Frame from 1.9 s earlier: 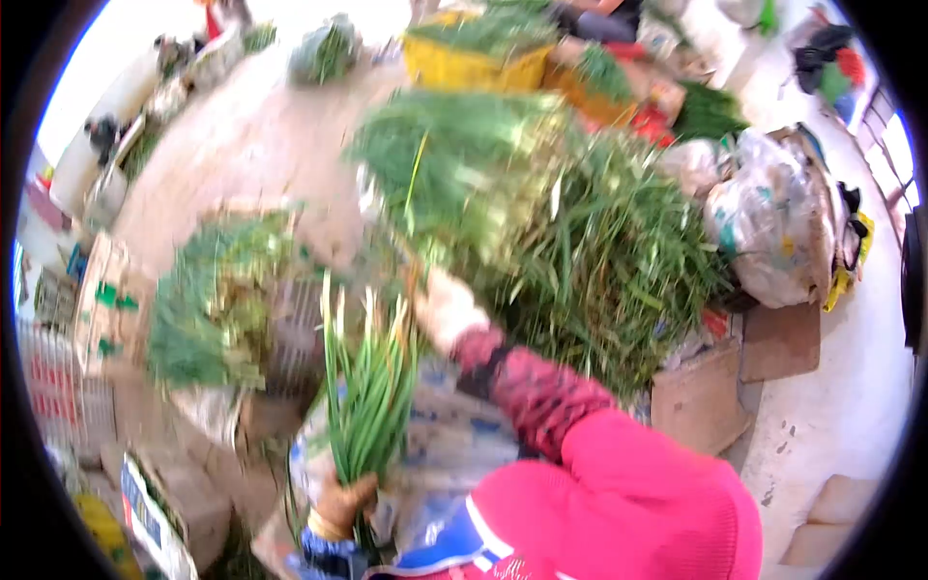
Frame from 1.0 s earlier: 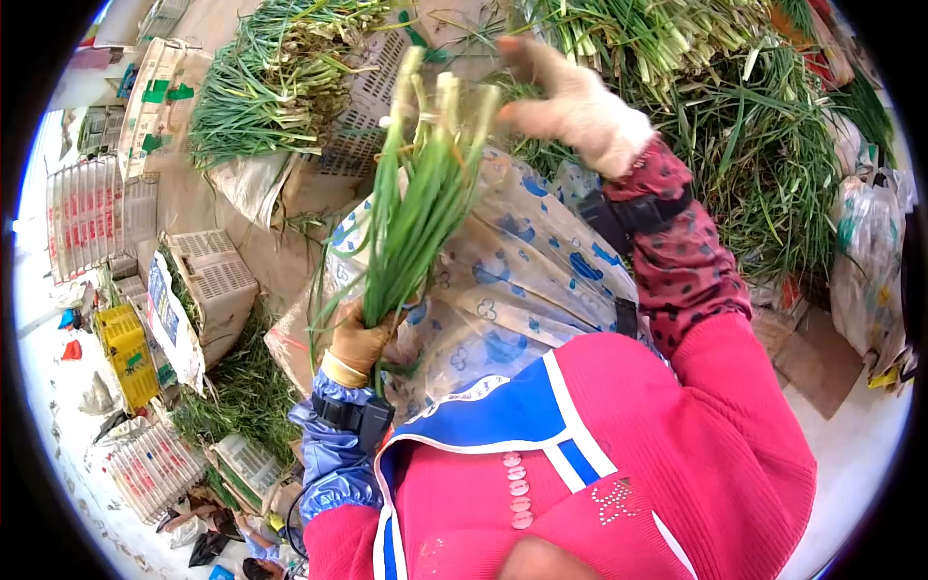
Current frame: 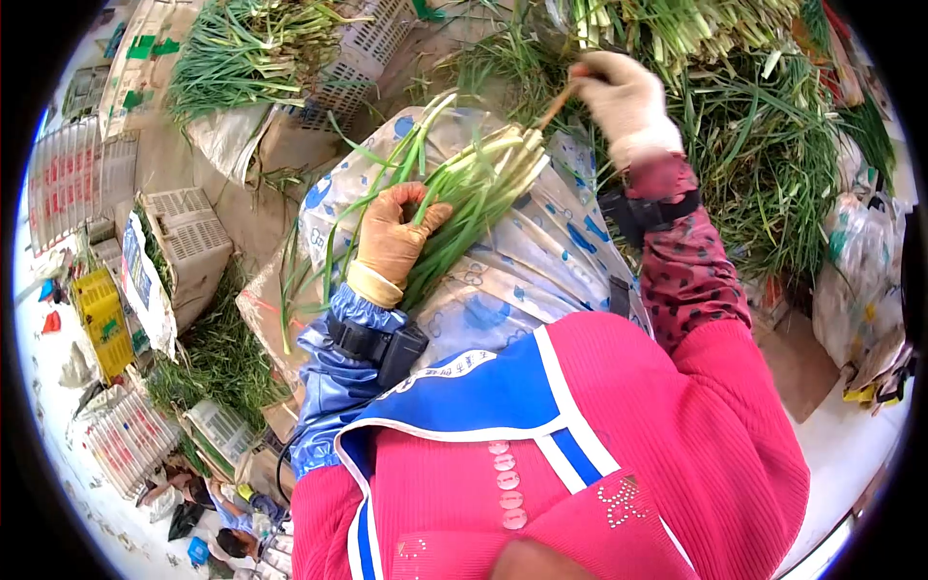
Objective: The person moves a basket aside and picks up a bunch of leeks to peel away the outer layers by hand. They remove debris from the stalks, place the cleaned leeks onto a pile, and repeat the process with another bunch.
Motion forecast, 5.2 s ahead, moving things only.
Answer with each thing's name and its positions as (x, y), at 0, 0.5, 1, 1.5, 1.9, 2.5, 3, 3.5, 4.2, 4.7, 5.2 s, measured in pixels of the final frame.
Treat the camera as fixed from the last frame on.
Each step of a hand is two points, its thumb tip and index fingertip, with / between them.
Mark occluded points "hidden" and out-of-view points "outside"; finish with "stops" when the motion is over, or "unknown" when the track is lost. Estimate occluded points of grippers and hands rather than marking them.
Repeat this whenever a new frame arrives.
bunch of green leeks: (464, 196) (442, 201) (448, 207) (434, 213) (444, 193) (428, 212) (440, 207) (429, 215) (411, 209) (422, 208) (433, 205)
left hand: (444, 211)/(429, 196) (422, 190)/(418, 188) (415, 182)/(421, 187) (371, 166)/(381, 168) (467, 232)/(445, 221) (370, 181)/(366, 175) (386, 174)/(367, 162) (382, 177)/(365, 174) (398, 170)/(385, 160) (370, 155)/(389, 164) (407, 172)/(417, 166)
right hand: (580, 77)/(574, 64) (529, 148)/(548, 123) (489, 151)/(499, 125) (545, 131)/(540, 104) (487, 162)/(486, 115) (547, 74)/(552, 44) (396, 114)/(404, 104) (421, 75)/(424, 61) (355, 100)/(354, 85) outside (389, 114)/(380, 97)

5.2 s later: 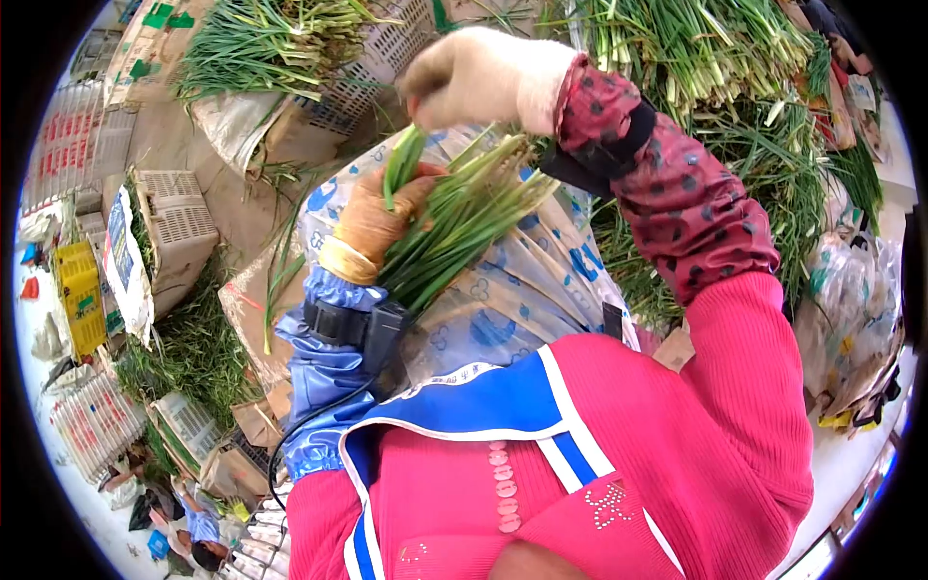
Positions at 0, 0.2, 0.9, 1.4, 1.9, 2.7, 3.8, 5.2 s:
bunch of green leeks: (457, 217) (444, 221) (424, 217) (415, 225) (427, 224) (417, 222) stops
left hand: (433, 181)/(442, 176) (393, 174)/(397, 171) (392, 191)/(383, 181) (395, 200)/(380, 190) (384, 181)/(372, 172) (381, 170)/(368, 160) (385, 177)/(376, 170) (376, 176)/(380, 150)
right hand: (430, 120)/(420, 103) (516, 24)/(516, 9) (505, 138)/(497, 121) (435, 178)/(431, 162) (551, 223)/(540, 230) (412, 142)/(407, 126) outside outside

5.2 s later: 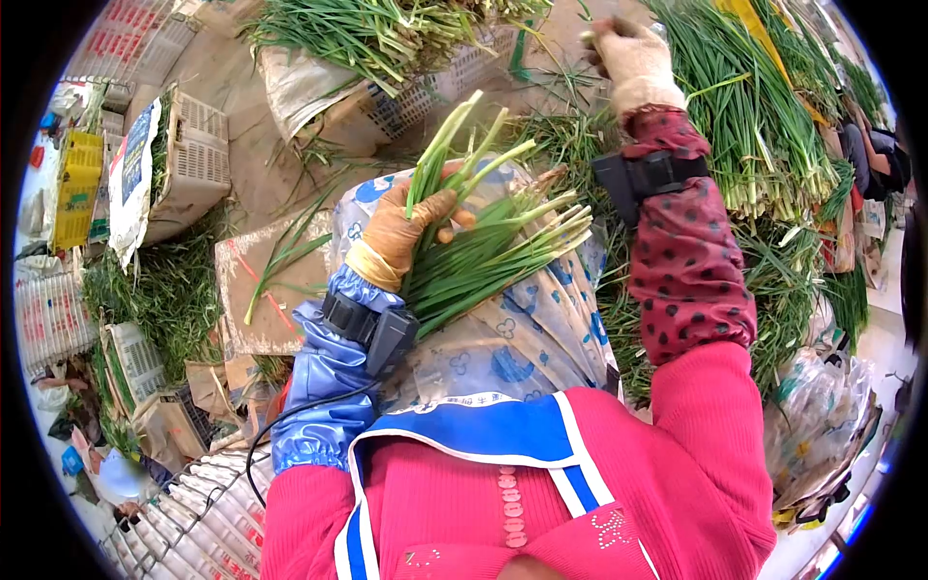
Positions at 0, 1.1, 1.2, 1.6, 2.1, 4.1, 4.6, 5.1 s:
bunch of green leeks: (471, 254) (486, 244) (486, 243) (493, 235) (469, 248) (480, 222) (488, 213) (472, 227)
left hand: (456, 195)/(460, 171) (486, 208)/(489, 187) (484, 205)/(488, 192) (481, 210)/(484, 187) (434, 154)/(428, 146) (467, 214)/(457, 202) (483, 190)/(474, 174) (461, 188)/(448, 178)
right hand: (594, 35)/(591, 31) (527, 161)/(486, 125) (533, 113)/(505, 82) (456, 142)/(442, 133) (453, 107)/(453, 98) (621, 41)/(629, 35) (515, 148)/(511, 146) (607, 76)/(617, 71)

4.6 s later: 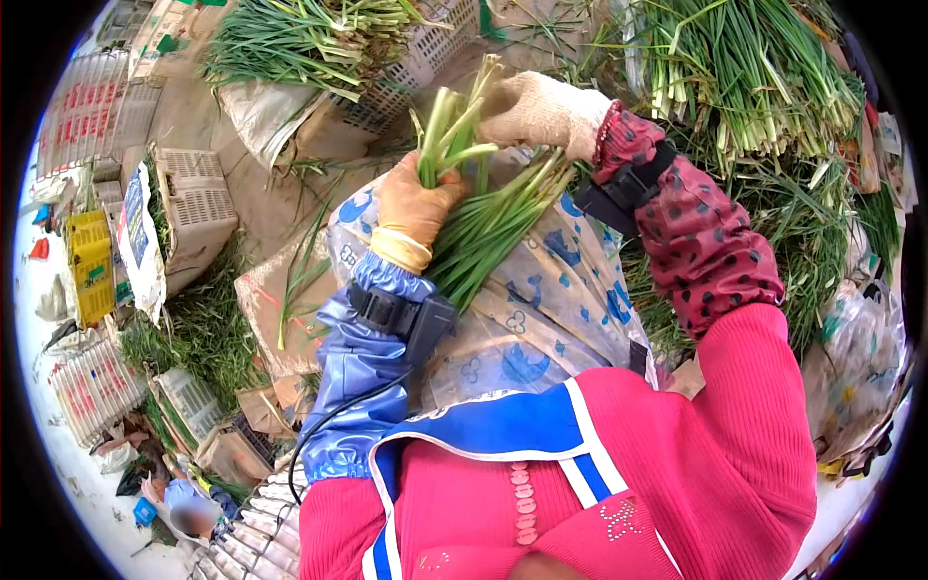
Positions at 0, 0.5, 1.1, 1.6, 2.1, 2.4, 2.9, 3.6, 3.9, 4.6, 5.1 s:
bunch of green leeks: (471, 210) (461, 225) (435, 228) (463, 226) (459, 229) (456, 231) (450, 250) (440, 250) (425, 255) (430, 251) (423, 238)
left hand: (462, 185)/(449, 169) (439, 187)/(423, 180) (429, 177)/(407, 157) (448, 180)/(430, 156) (449, 194)/(437, 165) (442, 194)/(426, 166) (432, 191)/(414, 166) (413, 197)/(406, 162) (412, 216)/(409, 169) (417, 201)/(416, 165) (399, 174)/(399, 163)
right hand: (481, 135)/(481, 129) (571, 23)/(582, 15) (507, 306)/(491, 294) (489, 145)/(524, 127) (512, 1)/(513, 7) (508, 160)/(525, 139) (500, 158)/(510, 139) (533, 80)/(533, 43) (494, 165)/(435, 124) (572, 48)/(557, 7) (469, 119)/(458, 94)

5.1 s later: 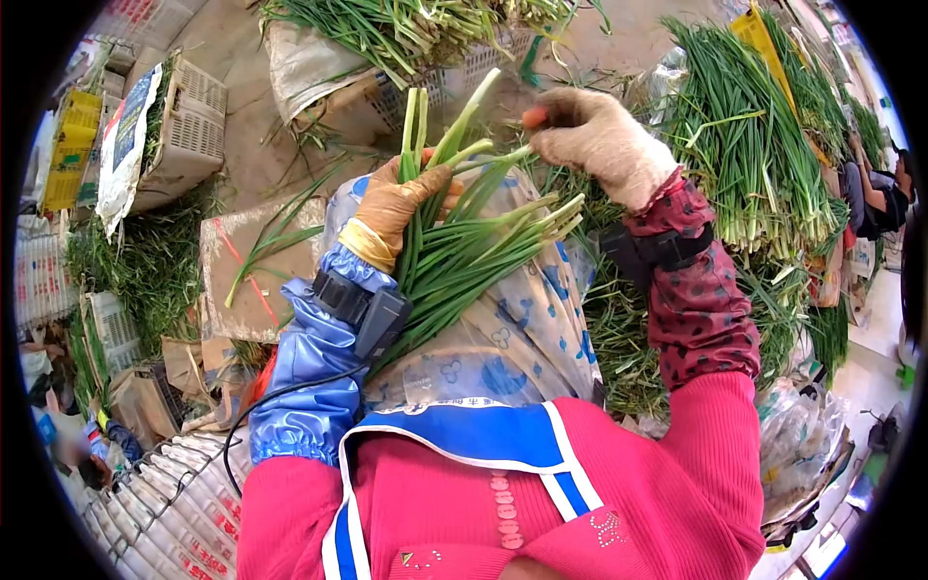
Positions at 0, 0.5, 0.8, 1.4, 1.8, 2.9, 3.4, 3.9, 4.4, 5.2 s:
bunch of green leeks: (447, 232) (445, 217) (450, 232) (456, 244) (435, 246) (447, 239) (474, 234) (472, 240) (473, 237) (452, 244)
left hand: (444, 167)/(441, 158) (456, 162)/(451, 154) (472, 181)/(467, 172) (494, 206)/(489, 191) (479, 168)/(478, 167) (483, 179)/(491, 151) (483, 169)/(494, 146) (471, 154)/(467, 125) (484, 178)/(485, 162) (481, 184)/(483, 169)
right hand: (535, 143)/(528, 120) (511, 122)/(512, 119) (514, 125)/(518, 104) (500, 136)/(494, 119) (520, 237)/(509, 205) (517, 150)/(514, 130) (503, 202)/(500, 177) (505, 202)/(501, 194) (506, 195)/(503, 193) (554, 187)/(544, 152)

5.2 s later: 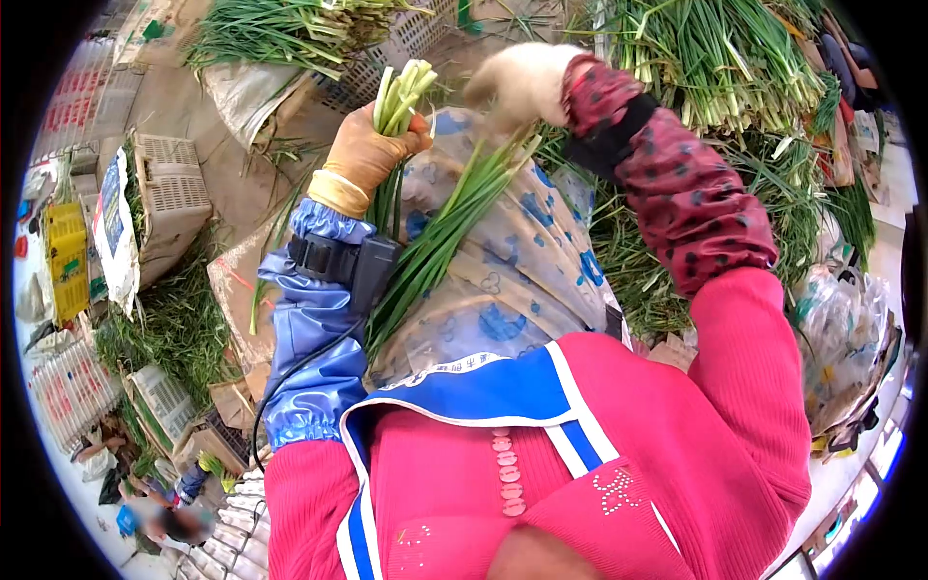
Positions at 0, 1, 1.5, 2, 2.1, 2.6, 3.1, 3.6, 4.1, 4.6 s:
bunch of green leeks: (413, 203) (431, 186) (442, 187) (428, 184) (430, 190) (399, 186) (424, 196) (418, 186) (413, 194) (414, 201)
left hand: (422, 137)/(420, 123) (463, 143)/(455, 118) (467, 151)/(466, 133) (453, 144)/(449, 116) (452, 143)/(449, 112) (428, 134)/(423, 112) (468, 158)/(462, 110) (458, 153)/(453, 104) (451, 161)/(456, 131) (456, 170)/(459, 140)
right hand: (496, 115)/(479, 86) (451, 99)/(455, 78) (496, 133)/(489, 114) (475, 135)/(470, 125) (467, 145)/(475, 140) (498, 138)/(488, 106) (458, 114)/(458, 92) (464, 121)/(469, 90) (501, 74)/(508, 64) (531, 179)/(524, 160)

